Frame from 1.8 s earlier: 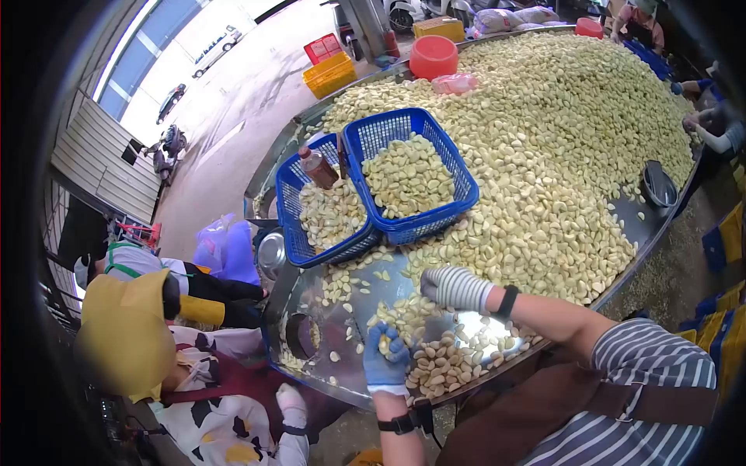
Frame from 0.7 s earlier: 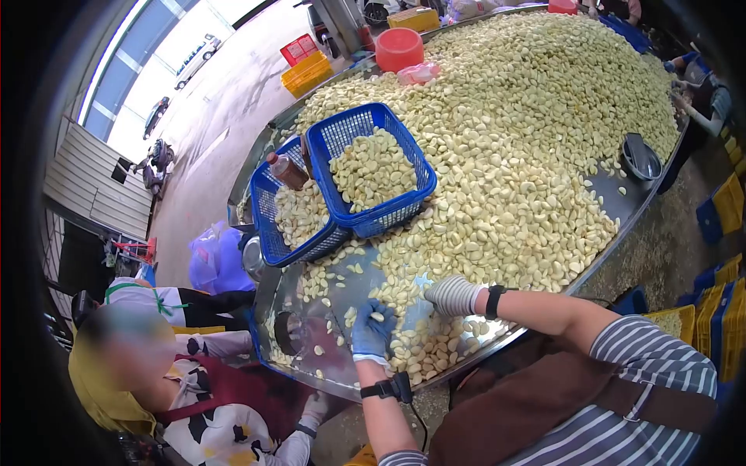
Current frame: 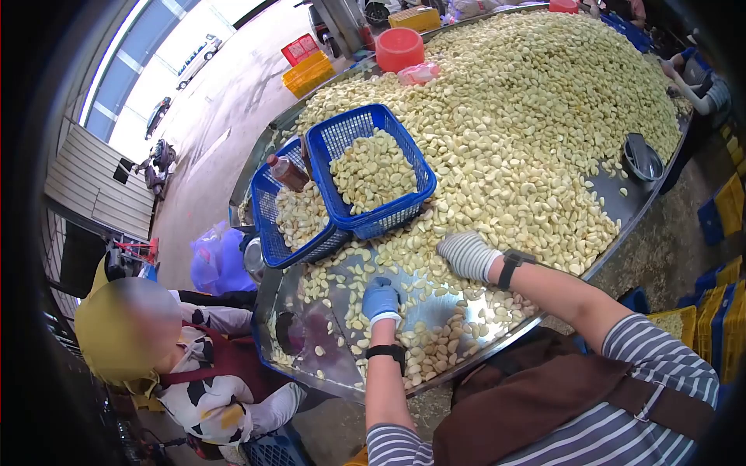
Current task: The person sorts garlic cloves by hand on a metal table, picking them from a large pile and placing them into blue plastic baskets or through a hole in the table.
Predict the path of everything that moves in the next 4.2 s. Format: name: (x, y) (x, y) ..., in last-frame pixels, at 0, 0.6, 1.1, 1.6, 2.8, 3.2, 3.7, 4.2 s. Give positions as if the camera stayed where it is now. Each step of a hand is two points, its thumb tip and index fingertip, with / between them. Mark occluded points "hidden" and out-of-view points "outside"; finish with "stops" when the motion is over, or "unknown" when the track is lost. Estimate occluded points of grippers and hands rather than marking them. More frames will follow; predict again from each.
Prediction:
left hand: (387, 290)/(386, 280) (391, 264)/(386, 255) (382, 278)/(380, 286) (416, 289)/(411, 280) (401, 312)/(406, 301) (400, 317)/(408, 312) (419, 335)/(422, 335) (438, 328)/(441, 326)
right hand: (453, 260)/(450, 255) (430, 239)/(427, 233) (429, 271)/(428, 270) (442, 276)/(439, 272) (422, 261)/(419, 257) (443, 310)/(441, 304) (447, 313)/(445, 310) (446, 311)/(441, 305)

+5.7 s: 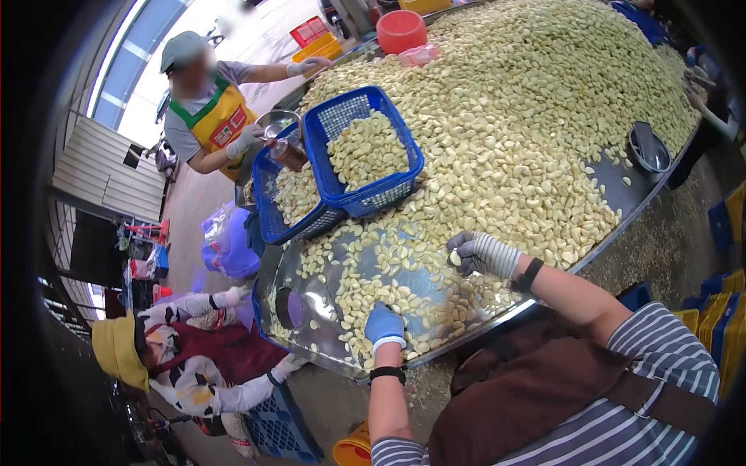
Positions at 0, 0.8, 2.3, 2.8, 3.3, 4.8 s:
left hand: (390, 312)/(383, 310) (462, 260)/(457, 252) (391, 290)/(392, 285) (413, 287)/(406, 281) (401, 289)/(398, 282) (440, 278)/(439, 273)
right hand: (460, 254)/(451, 248) (468, 259)/(465, 256) (435, 300)/(435, 295) (411, 249)/(410, 245) (436, 232)/(436, 221) (437, 273)/(447, 269)

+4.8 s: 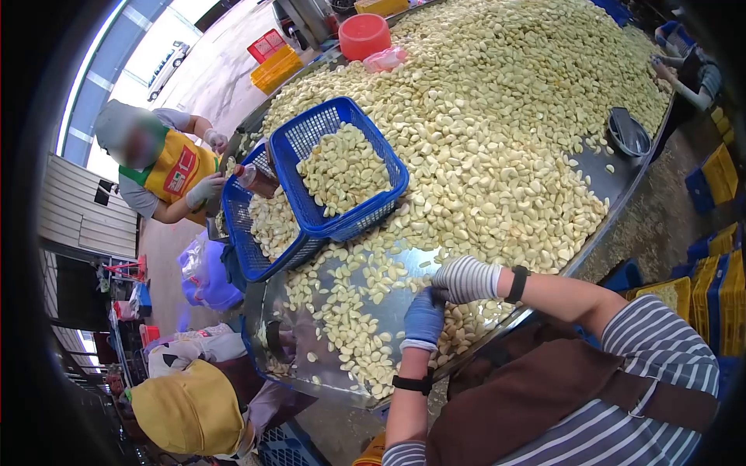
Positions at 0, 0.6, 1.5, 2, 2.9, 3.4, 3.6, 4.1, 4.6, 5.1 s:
left hand: (440, 296)/(438, 291) (408, 309)/(395, 299) (476, 307)/(469, 308) (471, 301)/(458, 294) (442, 295)/(439, 291) (488, 313)/(493, 302) (437, 306)/(433, 285) (411, 347)/(403, 345) (476, 296)/(468, 287) (455, 294)/(442, 288)
right hand: (438, 293)/(448, 287) (544, 313)/(540, 305) (467, 306)/(467, 300) (463, 307)/(465, 302) (558, 302)/(560, 294) (530, 288)/(530, 279) (477, 321)/(469, 312) (495, 273)/(497, 267) (490, 280)/(489, 274) (481, 286)/(479, 280)

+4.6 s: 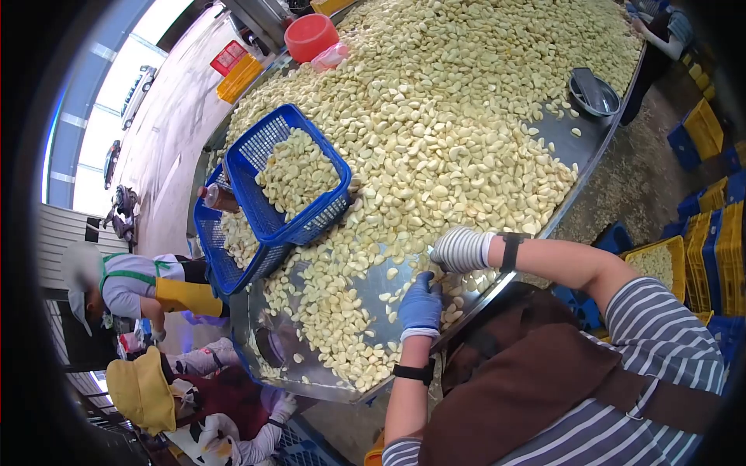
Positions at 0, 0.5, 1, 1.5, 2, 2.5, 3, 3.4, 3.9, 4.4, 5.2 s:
handful of peeled garlic cloves: hidden hidden (371, 323) hidden hidden hidden (360, 329) (356, 360) hidden hidden hidden
left hand: (438, 283)/(429, 274) (418, 282)/(406, 278) (362, 325)/(362, 316) (377, 322)/(371, 320) (380, 312)/(371, 314) (385, 306)/(376, 304) (356, 314)/(356, 317) (353, 358)/(344, 352) (349, 296)/(348, 297) (354, 290)/(343, 289) (356, 301)/(340, 298)
right hand: (449, 265)/(449, 259) (443, 272)/(442, 266) (434, 279)/(431, 275) (432, 287)/(424, 286) (441, 292)/(431, 285) (439, 291)/(425, 285) (435, 291)/(435, 286) (415, 286)/(412, 288) (394, 287)/(392, 281) (393, 259)/(395, 255) (379, 253)/(377, 249)

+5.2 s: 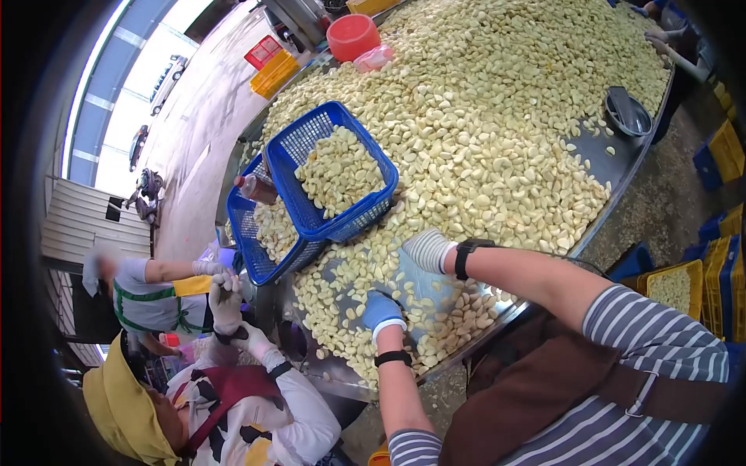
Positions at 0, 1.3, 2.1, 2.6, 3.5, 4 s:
left hand: (390, 302)/(373, 297) (406, 329)/(408, 333) (446, 299)/(447, 303) (431, 290)/(436, 298) (465, 397)/(467, 398) (426, 296)/(440, 288)
right hand: (418, 256)/(415, 252) (439, 255)/(437, 253) (430, 280)/(439, 274) (430, 285)/(429, 280) (418, 319)/(412, 314) (452, 283)/(440, 273)

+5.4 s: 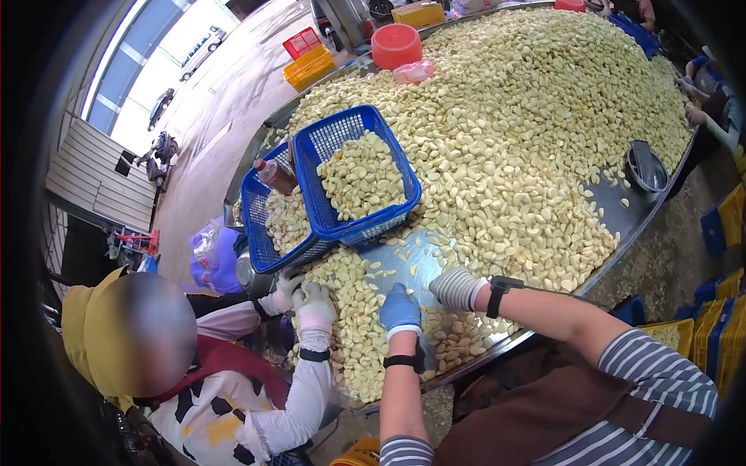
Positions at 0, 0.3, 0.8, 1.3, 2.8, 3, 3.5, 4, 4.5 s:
left hand: (410, 294)/(400, 290) (373, 321)/(379, 318) (369, 310)/(362, 311) (360, 336)/(366, 329) (386, 294)/(381, 296) (402, 270)/(395, 273) (425, 290)/(416, 286) (367, 275)/(366, 269) (379, 282)/(369, 271)
right hand: (438, 294)/(440, 290) (438, 297)/(439, 291) (415, 262)/(418, 270) (410, 293)/(406, 289) (448, 288)/(447, 283) (461, 245)/(461, 241) (479, 282)/(481, 276) (494, 324)/(499, 321) (481, 294)/(481, 290)

